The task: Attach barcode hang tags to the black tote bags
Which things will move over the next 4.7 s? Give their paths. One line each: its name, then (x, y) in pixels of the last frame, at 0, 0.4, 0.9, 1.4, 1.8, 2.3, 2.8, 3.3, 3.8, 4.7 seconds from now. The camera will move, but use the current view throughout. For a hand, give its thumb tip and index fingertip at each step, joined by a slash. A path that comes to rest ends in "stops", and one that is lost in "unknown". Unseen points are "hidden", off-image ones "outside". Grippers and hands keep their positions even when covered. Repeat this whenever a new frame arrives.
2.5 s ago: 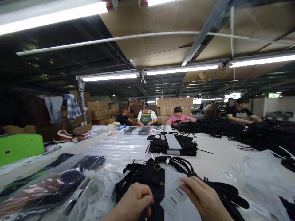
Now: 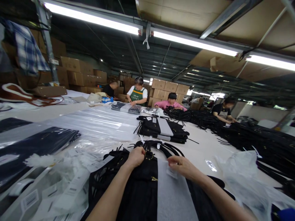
white barcode hang tag: (172, 172) (167, 168) (168, 166) (164, 167) (166, 177) (161, 170) (151, 169) stops
left hand: (141, 156)/(145, 156) (135, 151)/(138, 151) (136, 148)/(138, 150) (145, 147)/(143, 151) (145, 147)/(143, 150) (150, 152)/(150, 155) (152, 157)/(153, 159) (151, 157)/(152, 160) stops
right hand: (170, 164)/(166, 163) (174, 174)/(166, 173) (166, 171)/(162, 170) (162, 156)/(158, 155) (162, 165)/(158, 165) (160, 161)/(158, 165) (157, 151)/(157, 156) (154, 154)/(155, 157) stops

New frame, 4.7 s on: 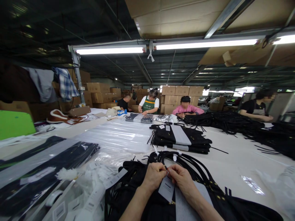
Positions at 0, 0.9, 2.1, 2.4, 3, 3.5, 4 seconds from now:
white barcode hang tag: (166, 189) (162, 186) (165, 184) stops
glossy barcode hang tag: (253, 185) (253, 185) (242, 175) (238, 171) (197, 200) (191, 197) (177, 181)
right hand: (167, 167)/(169, 173) (166, 173)/(162, 174) unknown

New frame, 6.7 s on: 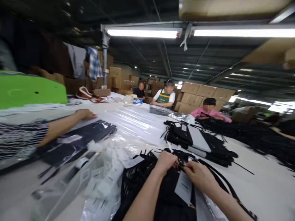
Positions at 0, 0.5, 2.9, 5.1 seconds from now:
glossy barcode hang tag: (199, 195) (204, 196) (184, 177) hidden
right hand: (187, 167)/(188, 173) (182, 163)/(178, 163) (186, 178)/(191, 178) (177, 163)/(174, 167)

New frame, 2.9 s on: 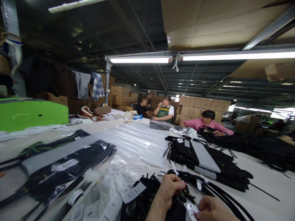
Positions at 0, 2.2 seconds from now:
left hand: (187, 183)/(183, 186) (196, 208)/(190, 203)
right hand: (195, 212)/(201, 212) (182, 191)/(180, 198)

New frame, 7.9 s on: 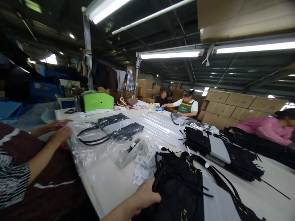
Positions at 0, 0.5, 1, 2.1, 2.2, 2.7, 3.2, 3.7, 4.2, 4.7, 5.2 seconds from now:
white barcode hang tag: hidden (160, 154) (160, 154) hidden hidden (159, 148) (198, 156) (215, 186) hidden hidden hidden
left hand: (157, 202)/(161, 187) (150, 153)/(153, 153) (153, 150)/(153, 152) (147, 145)/(147, 146) (146, 144)/(146, 145) (143, 144)/(141, 146) (171, 152)/(172, 156) (191, 168)/(190, 168) (190, 170)/(193, 168) (187, 169)/(190, 172) (185, 166)/(188, 170)

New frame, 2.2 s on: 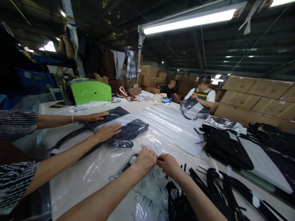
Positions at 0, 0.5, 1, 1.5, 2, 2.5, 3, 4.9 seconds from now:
white barcode hang tag: hidden (173, 164) (275, 215) outside hidden hidden hidden hidden
left hand: (153, 159)/(152, 158) (148, 158)/(146, 159) (197, 179)/(198, 184) (233, 209)/(227, 204) (233, 214)/(237, 210) (223, 208)/(230, 214) (219, 202)/(226, 209) outside
right hand: (159, 161)/(157, 165) (172, 156)/(171, 161) (273, 206)/(276, 216) outside outside outside outside outside

